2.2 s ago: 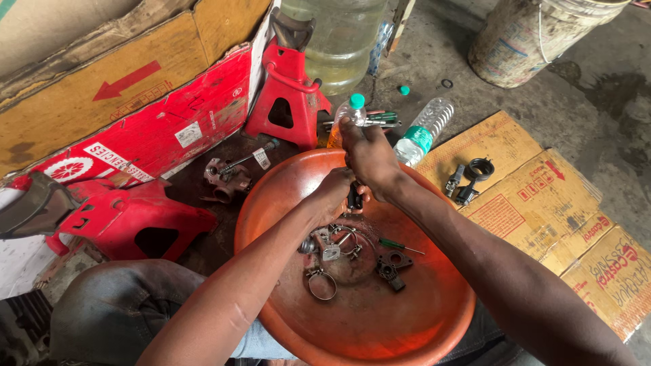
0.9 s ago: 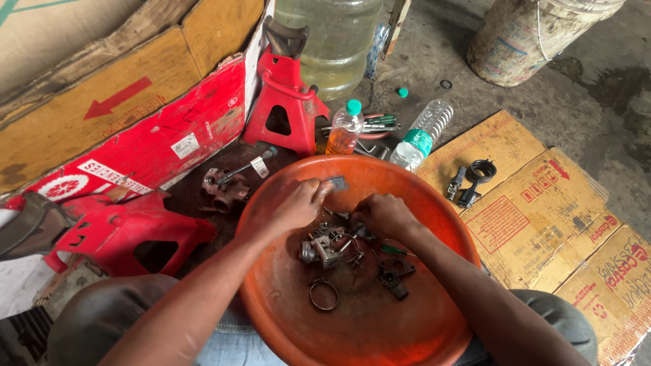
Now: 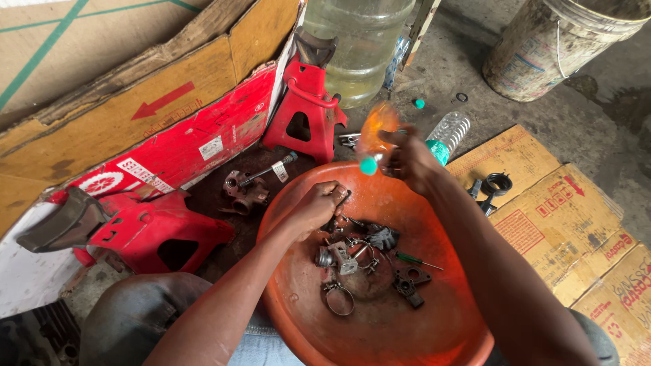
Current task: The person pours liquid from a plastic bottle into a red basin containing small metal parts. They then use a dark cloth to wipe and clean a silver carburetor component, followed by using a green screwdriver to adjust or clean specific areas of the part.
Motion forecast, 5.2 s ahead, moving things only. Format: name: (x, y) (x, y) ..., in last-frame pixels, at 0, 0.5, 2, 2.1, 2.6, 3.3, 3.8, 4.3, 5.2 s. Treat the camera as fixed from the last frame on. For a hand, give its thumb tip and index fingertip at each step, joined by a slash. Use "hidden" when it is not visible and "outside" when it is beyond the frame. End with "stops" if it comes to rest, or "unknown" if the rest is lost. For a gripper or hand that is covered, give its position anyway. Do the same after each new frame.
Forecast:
plastic bottle of orange liquid with green cap: (378, 136) (453, 147) (463, 149) (466, 151) (464, 155) (471, 146) (473, 145) (470, 144) (438, 149)
curved black metal bracket: (342, 198) (374, 194) (369, 198) (370, 196) (364, 196) (382, 200) (373, 193) (366, 203) (382, 200)
left hand: (346, 188)/(347, 203) (366, 197)/(372, 198) (347, 170)/(355, 183) (346, 168)/(357, 183) (341, 172)/(348, 192) (360, 193)/(358, 194) (360, 168)/(353, 197) (346, 174)/(364, 191) (363, 186)/(360, 198)
right hand: (390, 128)/(382, 140) (416, 176)/(444, 133) (420, 180)/(458, 130) (424, 186)/(446, 131) (420, 186)/(436, 141) (425, 171)/(455, 126) (424, 173)/(443, 133) (421, 173)/(452, 133) (432, 133)/(417, 149)

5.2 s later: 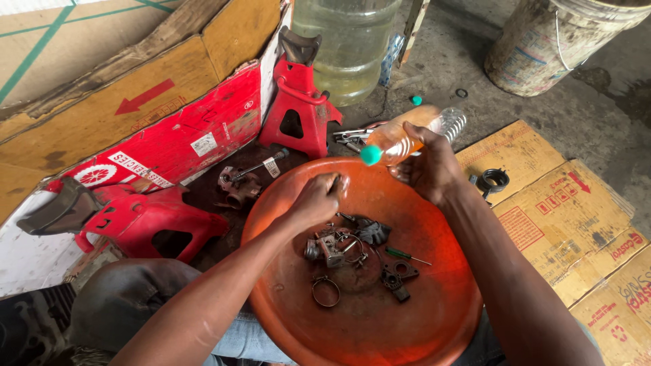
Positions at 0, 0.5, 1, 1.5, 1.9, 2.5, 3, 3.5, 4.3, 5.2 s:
plastic bottle of orange liquid with green cap: (401, 137) (353, 133) (352, 127) stops
curved black metal bracket: (335, 186) (320, 192) (321, 177) (341, 186) (340, 187) (448, 175) (508, 205) stops
small dark cloth: (373, 232) (373, 232) (373, 232) (373, 232) (373, 232) (373, 232) (373, 232) (373, 232) (376, 217) (353, 185)
silver carburetor body: (325, 248) (325, 248) (325, 248) (325, 248) (325, 248) (325, 248) (325, 248) (325, 248) (339, 238) (351, 218)
left hand: (345, 179)/(343, 191) (312, 209)/(308, 182) (319, 194)/(325, 160) (325, 200)/(332, 186) (329, 214)/(336, 180) (438, 183)/(431, 179) (467, 176)/(467, 176) (343, 204)/(348, 204) (330, 258)/(339, 234) (343, 194)/(354, 205)
right hand: (408, 124)/(397, 141) (365, 112)/(347, 119) (371, 174)/(372, 175) (375, 197)/(374, 185) (376, 195)/(378, 184) (504, 134)/(507, 129) (493, 141)/(494, 140) (389, 213)/(383, 195) (377, 227)/(371, 220) (348, 160)/(355, 192)

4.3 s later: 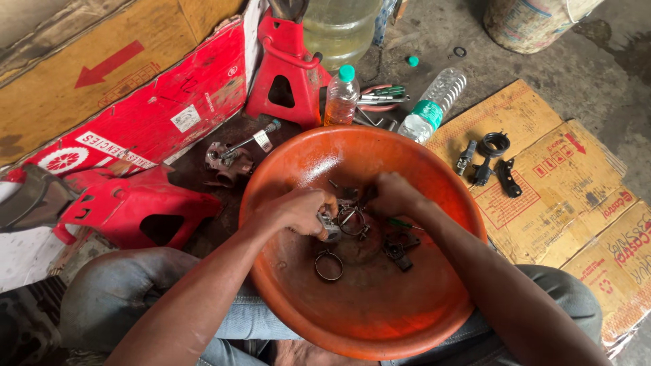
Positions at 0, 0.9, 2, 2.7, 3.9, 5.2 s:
small dark cloth: (368, 195) (341, 162) (355, 179) (338, 185) (341, 185) (315, 188)
silver carburetor body: (329, 221) (340, 198) (314, 190) (326, 198) (330, 194) hidden
left hand: (322, 241)/(330, 215) (333, 173)/(345, 184) (313, 161)/(319, 171) (322, 174)/(328, 176) (327, 169)/(332, 171) (320, 163)/(318, 170)
right hand: (370, 206)/(363, 199) (335, 134)/(344, 170) (351, 190)/(354, 179) (349, 199)/(332, 183) (352, 192)/(333, 181) (340, 218)/(319, 200)

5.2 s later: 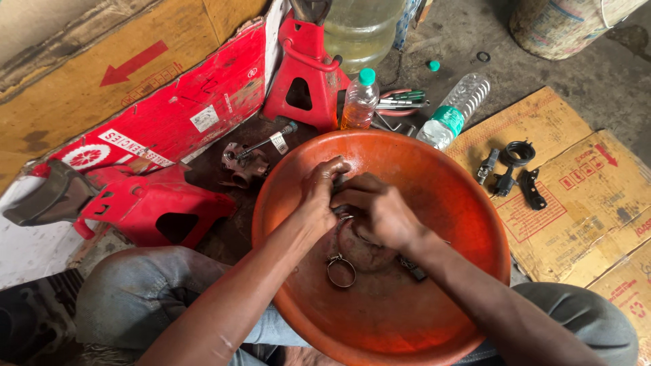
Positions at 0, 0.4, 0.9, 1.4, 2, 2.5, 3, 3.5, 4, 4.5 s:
small dark cloth: (341, 187) (345, 194) (342, 189) (384, 191) (359, 190) (359, 193) (358, 189) (355, 186) (345, 190) (356, 188)
silver carburetor body: hidden (339, 189) (336, 179) (340, 181) (342, 187) (339, 183) (337, 185) (343, 196) (345, 205) (346, 202)
left hand: (342, 161)/(339, 168) (341, 164)/(339, 166) (338, 159)/(335, 159) (335, 157)/(340, 159) (342, 150)/(349, 156) (337, 152)/(348, 155) (333, 155)/(341, 160) (344, 162)/(349, 170) (347, 159)/(353, 173) (347, 159)/(355, 170)
right hand: (363, 219)/(342, 199) (376, 219)/(351, 198) (364, 219)/(355, 194) (388, 191)/(378, 185) (371, 204)/(352, 187) (373, 203)/(353, 186) (367, 204)/(351, 189) (368, 188)/(354, 177) (362, 206)/(346, 193) (351, 198)/(363, 186)

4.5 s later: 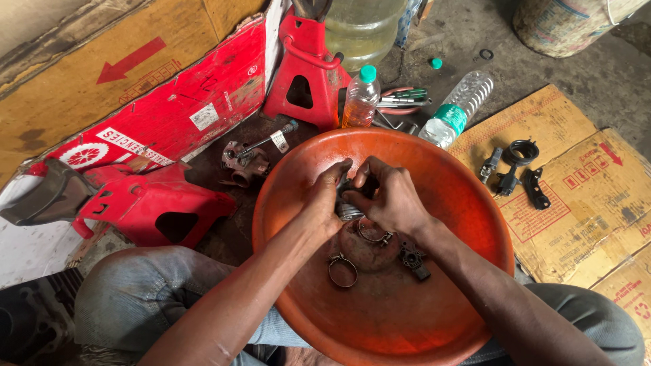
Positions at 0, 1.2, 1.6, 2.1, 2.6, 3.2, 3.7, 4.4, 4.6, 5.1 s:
small dark cloth: (357, 188) (386, 188) (359, 184) (353, 184) (350, 181) (349, 180) (350, 182) (379, 192) (386, 196) (383, 191)
silver carburetor body: (347, 202) (346, 193) (349, 198) (347, 199) (344, 188) (341, 175) (343, 174) (339, 184) (343, 183) (338, 177)
left hand: (348, 159)/(355, 169) (336, 149)/(345, 172) (348, 163)/(354, 175) (343, 151)/(348, 170) (349, 157)/(349, 168) (344, 152)/(345, 167) (347, 153)/(346, 167) (341, 148)/(337, 160) (345, 153)/(342, 163) (328, 143)/(336, 152)
right hand: (352, 198)/(364, 186) (393, 191)/(382, 182) (365, 187)/(354, 174) (363, 195)/(356, 182) (368, 219)/(349, 201) (373, 215)/(351, 193) (368, 214)/(351, 195) (389, 200)/(377, 189) (390, 194)/(381, 185) (394, 202)/(381, 181)

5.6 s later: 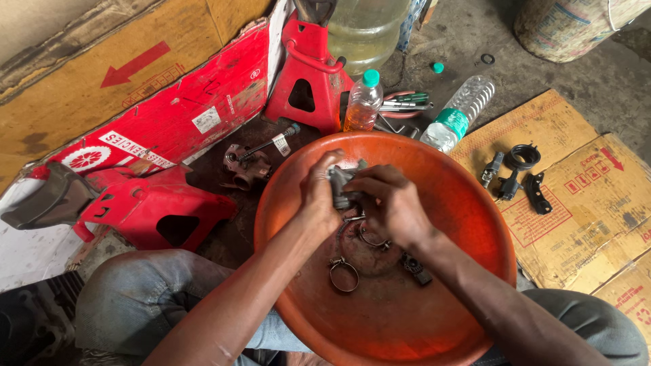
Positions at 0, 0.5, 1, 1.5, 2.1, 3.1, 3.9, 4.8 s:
small dark cloth: (347, 184) (355, 189) (356, 190) (361, 194) (369, 187) (392, 184) (354, 189) (360, 185)
silver carburetor body: (342, 187) (337, 179) (339, 185) (337, 183) (344, 197) (341, 195) (345, 210) (345, 209)
left hand: (337, 151)/(340, 155) (329, 144)/(331, 154) (327, 151)/(333, 156) (327, 152)/(335, 157) (348, 168)/(345, 168) (342, 161)/(343, 169) (349, 169)/(361, 177) (351, 170)/(359, 181)
right hand: (361, 196)/(351, 184) (359, 191)/(355, 179) (362, 203)/(358, 188) (365, 199)/(358, 188) (364, 182)/(374, 174) (391, 168)/(390, 160) (361, 199)/(356, 189) (360, 195)/(361, 186)

